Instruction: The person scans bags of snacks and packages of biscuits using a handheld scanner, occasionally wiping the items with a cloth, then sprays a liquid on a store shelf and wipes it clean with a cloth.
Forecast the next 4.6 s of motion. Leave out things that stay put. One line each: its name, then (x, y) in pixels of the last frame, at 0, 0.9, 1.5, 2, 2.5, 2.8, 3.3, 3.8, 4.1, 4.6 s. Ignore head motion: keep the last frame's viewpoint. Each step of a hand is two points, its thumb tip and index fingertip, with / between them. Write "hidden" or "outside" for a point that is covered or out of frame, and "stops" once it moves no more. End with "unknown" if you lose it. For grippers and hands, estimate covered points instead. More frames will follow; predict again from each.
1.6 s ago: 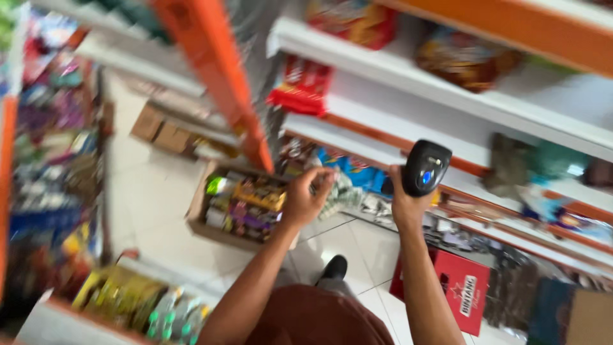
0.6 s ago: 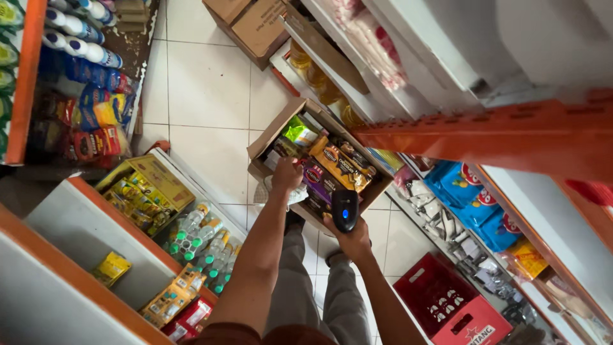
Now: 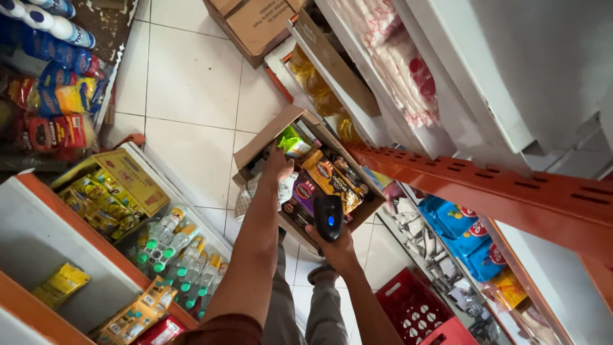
black handheld barcode scanner: (329, 217) (359, 240) (391, 287) (462, 323) outside outside outside outside outside outside
checkered cloth: (263, 194) (286, 229) (307, 328) outside outside outside outside outside outside outside
green Malkist biscuit pack: (292, 143) (285, 191) outside outside outside outside outside outside outside outside
left hand: (293, 159)/(283, 145) (284, 219)/(276, 200) outside outside outside outside outside outside outside outside/(417, 302)
right hand: (308, 227)/(320, 220) (336, 245)/(338, 235) (384, 285)/(362, 271) (445, 337)/(415, 301) outside outside outside outside outside outside

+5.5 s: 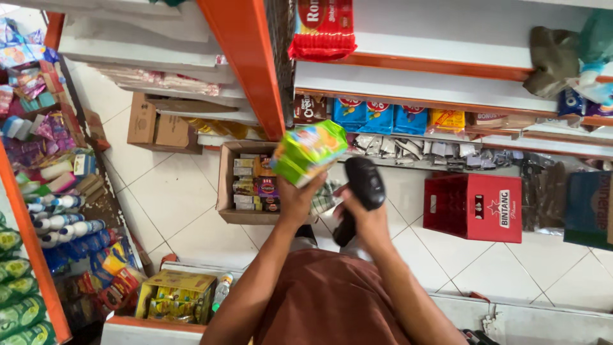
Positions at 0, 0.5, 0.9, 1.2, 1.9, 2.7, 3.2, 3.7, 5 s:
black handheld barcode scanner: (363, 187) (418, 166) (464, 178) (530, 172) outside outside outside (503, 153) (356, 197)
checkered cloth: (325, 198) (324, 152) (403, 218) (479, 221) outside outside (587, 97) (471, 160) (296, 162)
green Malkist biscuit pack: (308, 152) (379, 173) (425, 186) (486, 197) outside outside outside outside hidden
left hand: (325, 173)/(310, 149) (350, 177)/(351, 153) (407, 176)/(398, 148) (479, 190)/(463, 154) (595, 125)/(577, 110) outside outside (463, 164)/(461, 158) (300, 175)/(298, 171)
right hand: (339, 194)/(338, 194) (398, 182)/(395, 161) (439, 202)/(449, 165) (500, 194)/(506, 159) outside outside outside (470, 162)/(477, 145) (344, 209)/(346, 210)

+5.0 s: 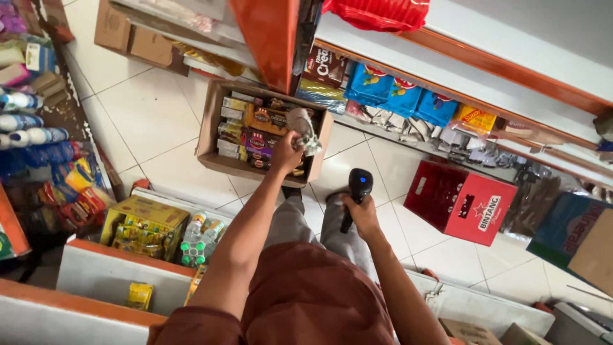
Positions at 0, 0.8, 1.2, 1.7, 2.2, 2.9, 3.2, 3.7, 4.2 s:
black handheld barcode scanner: (359, 187) (314, 139) (315, 129) (329, 151) stops
checkered cloth: (303, 131) (297, 147) (299, 165) stops
red Bintang crate: (460, 202) (460, 202) (460, 202) (460, 202) (460, 202) (407, 213) (412, 211) (396, 208) (554, 316)
left hand: (302, 144)/(301, 138) (297, 173)/(296, 161) (301, 176)/(298, 176) (372, 177)/(390, 190) (422, 224)/(410, 222) (419, 235)/(412, 214) (414, 225)/(406, 218) (387, 221)/(376, 212) (527, 215)/(534, 208)
right hand: (342, 195)/(344, 195) (314, 163)/(322, 140) (311, 147)/(326, 130) (373, 213)/(390, 194) (418, 252)/(417, 248) (430, 255)/(441, 255) (426, 251)/(430, 251) (407, 244)/(410, 246) (575, 247)/(599, 242)

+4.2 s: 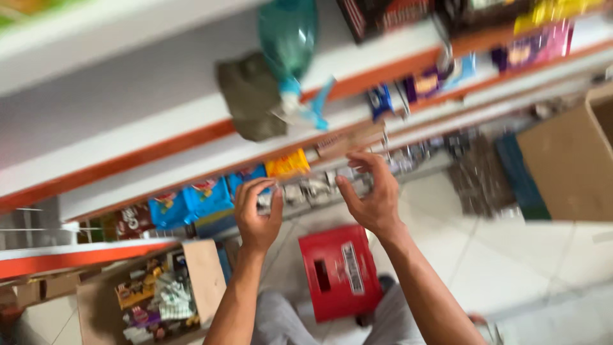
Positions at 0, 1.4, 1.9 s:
olive-brown cloth: (250, 96) (207, 136) (258, 175)
teal spray bottle: (290, 56) (292, 11) (252, 133)
left hand: (277, 189)/(271, 181) (122, 90)/(132, 87) (261, 167)/(234, 127)
right hand: (339, 178)/(349, 157) outside (195, 119)/(170, 63)

